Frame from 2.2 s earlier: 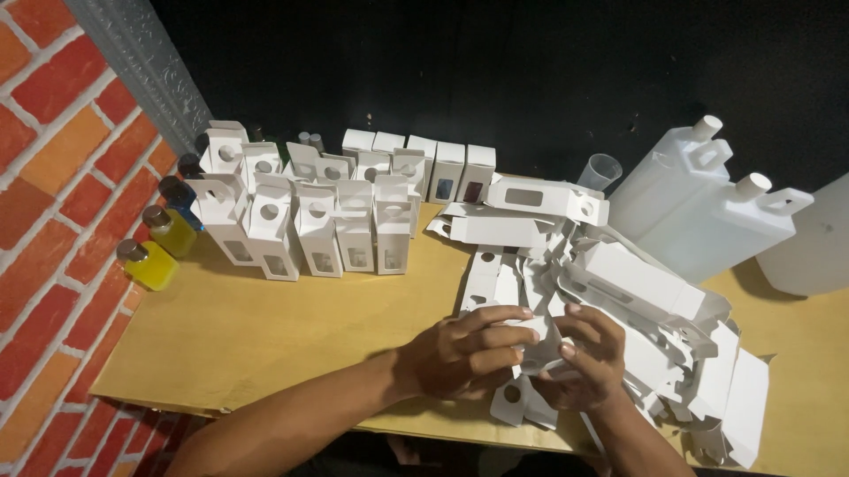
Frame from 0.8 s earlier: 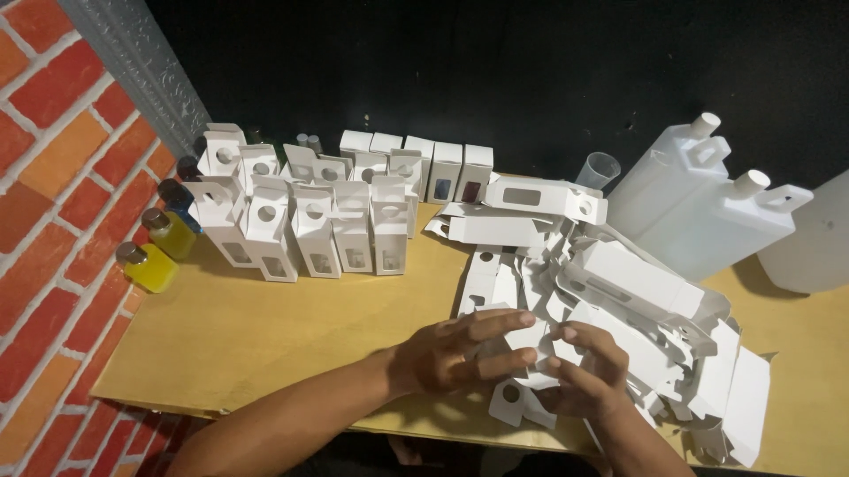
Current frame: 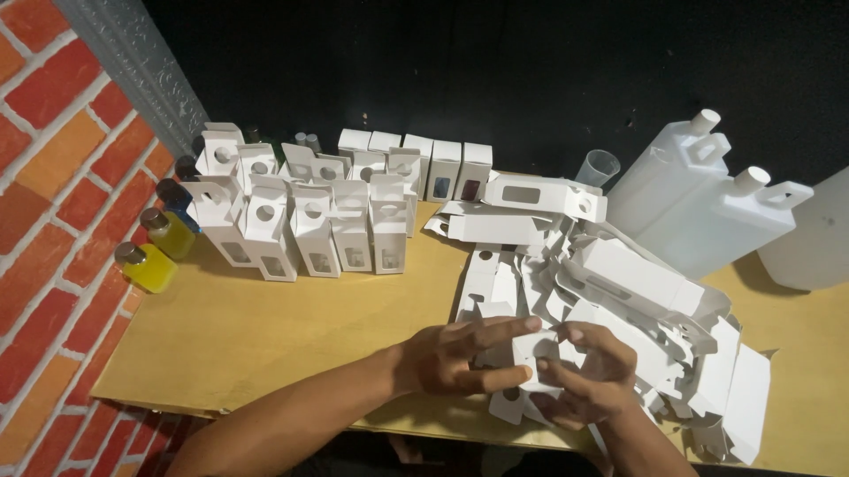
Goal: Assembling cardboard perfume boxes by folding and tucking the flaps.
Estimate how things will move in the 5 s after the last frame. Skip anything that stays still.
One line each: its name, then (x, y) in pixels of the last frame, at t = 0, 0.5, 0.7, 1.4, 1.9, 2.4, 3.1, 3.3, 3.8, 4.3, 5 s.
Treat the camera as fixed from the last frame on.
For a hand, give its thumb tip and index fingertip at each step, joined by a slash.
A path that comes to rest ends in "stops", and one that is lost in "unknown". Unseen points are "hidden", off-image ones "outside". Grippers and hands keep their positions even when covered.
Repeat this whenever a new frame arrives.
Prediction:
white cardboard perfume box with window: (535, 355) (535, 357) (532, 354) (531, 351) (523, 338) (530, 350) (531, 341) (530, 341) (527, 337) (525, 330) (537, 333)
left hand: (519, 363)/(520, 370) (521, 366)/(517, 373) (521, 368)/(516, 372) (518, 368)/(513, 362) (499, 330)/(509, 332) (523, 358)/(517, 359) (520, 347)/(519, 345) (518, 349)/(519, 345) (510, 349)/(514, 343) (489, 337)/(500, 342) (514, 350)/(515, 333)
right hand: (545, 373)/(545, 362) (532, 419)/(536, 369) (532, 421)/(542, 362) (524, 407)/(535, 361) (540, 369)/(573, 385) (528, 369)/(553, 346) (526, 384)/(553, 345) (526, 385)/(544, 350) (542, 348)/(551, 357) (536, 342)/(544, 338) (540, 358)/(563, 319)

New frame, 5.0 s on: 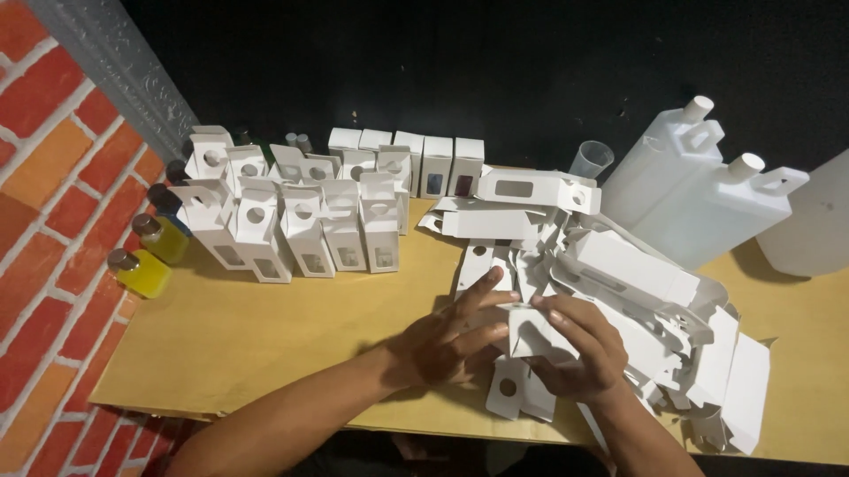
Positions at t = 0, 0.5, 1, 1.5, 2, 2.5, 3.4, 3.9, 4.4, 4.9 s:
white cardboard perfume box with window: (528, 330) (518, 298) (512, 280) (500, 292) (535, 285) (530, 293) (538, 291) (549, 302) (538, 335) (537, 343)
left hand: (506, 347)/(504, 331) (493, 325)/(494, 310) (476, 291)/(489, 305) (477, 303)/(480, 284) (502, 333)/(500, 294) (507, 343)/(508, 291) (498, 336)/(506, 293) (506, 335)/(520, 337) (502, 319)/(510, 297) (496, 321)/(510, 307)
right hand: (531, 355)/(553, 315) (561, 331)/(602, 289) (537, 330)/(571, 262) (499, 353)/(528, 248) (499, 350)/(551, 242) (502, 371)/(549, 260) (528, 346)/(546, 276) (524, 338)/(533, 303) (510, 327)/(546, 259) (522, 339)/(534, 277)

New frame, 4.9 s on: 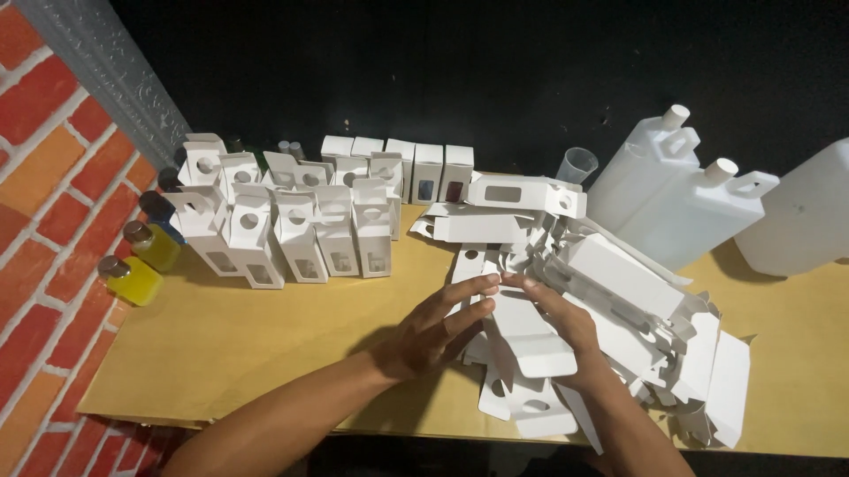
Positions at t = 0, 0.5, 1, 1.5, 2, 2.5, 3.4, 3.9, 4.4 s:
white cardboard perfume box with window: (528, 339) (526, 341) (517, 340) (513, 301) (514, 281) (521, 274) (525, 269) (522, 291) (525, 285)
left hand: (488, 320)/(502, 305) (488, 319)/(496, 288) (488, 318)/(500, 290) (483, 318)/(496, 298) (488, 334)/(504, 274) (497, 342)/(508, 291) (480, 327)/(478, 294) (488, 337)/(489, 319) (493, 343)/(485, 305)
right hand: (514, 336)/(524, 276) (508, 326)/(511, 290) (507, 327)/(512, 287) (499, 340)/(520, 294) (497, 349)/(523, 280) (506, 349)/(534, 267) (544, 321)/(517, 277) (539, 322)/(505, 320) (537, 320)/(503, 314)

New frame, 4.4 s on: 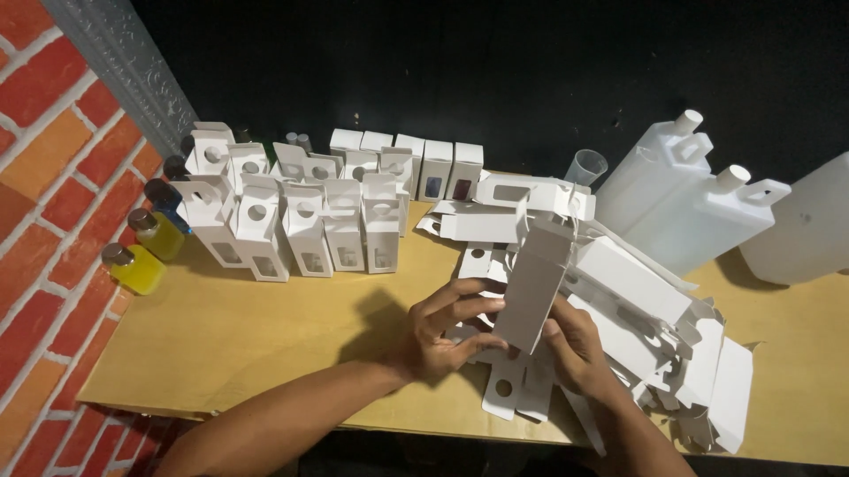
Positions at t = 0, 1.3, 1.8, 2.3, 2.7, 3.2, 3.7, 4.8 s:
white cardboard perfume box with window: (535, 285) (513, 279) (514, 277) (516, 273) (516, 265) (538, 264) (539, 270) (538, 296)
left hand: (501, 342)/(495, 305) (503, 346)/(522, 298) (500, 338)/(517, 296) (492, 335)/(510, 294) (485, 318)/(475, 241) (501, 316)/(504, 266) (502, 316)/(506, 271) (501, 319)/(501, 281)
right hand: (546, 321)/(511, 314) (521, 354)/(536, 259) (519, 345)/(533, 271) (531, 344)/(534, 289) (525, 336)/(536, 288) (530, 324)/(544, 273) (535, 319)/(548, 271) (527, 324)/(527, 308)

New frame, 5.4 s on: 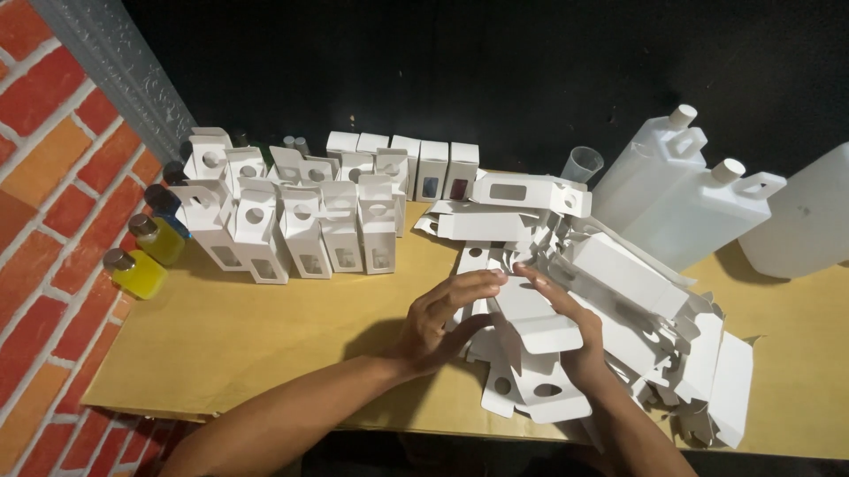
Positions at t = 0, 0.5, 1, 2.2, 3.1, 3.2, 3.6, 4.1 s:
white cardboard perfume box with window: (533, 339) (530, 307) (525, 290) (407, 229) (398, 228) stops
left hand: (500, 319)/(505, 289) (500, 321)/(504, 275) (499, 349)/(472, 281) (502, 361)/(453, 356) (479, 352)/(475, 297) (486, 347)/(480, 288) (502, 341)/(485, 281) (504, 338)/(484, 276)
right hand: (543, 313)/(535, 277) (521, 321)/(530, 276) (518, 311)/(519, 304) (421, 266)/(415, 244) (512, 266)/(505, 217) (541, 260)/(533, 212) (597, 266)/(618, 201) (583, 297)/(601, 239)

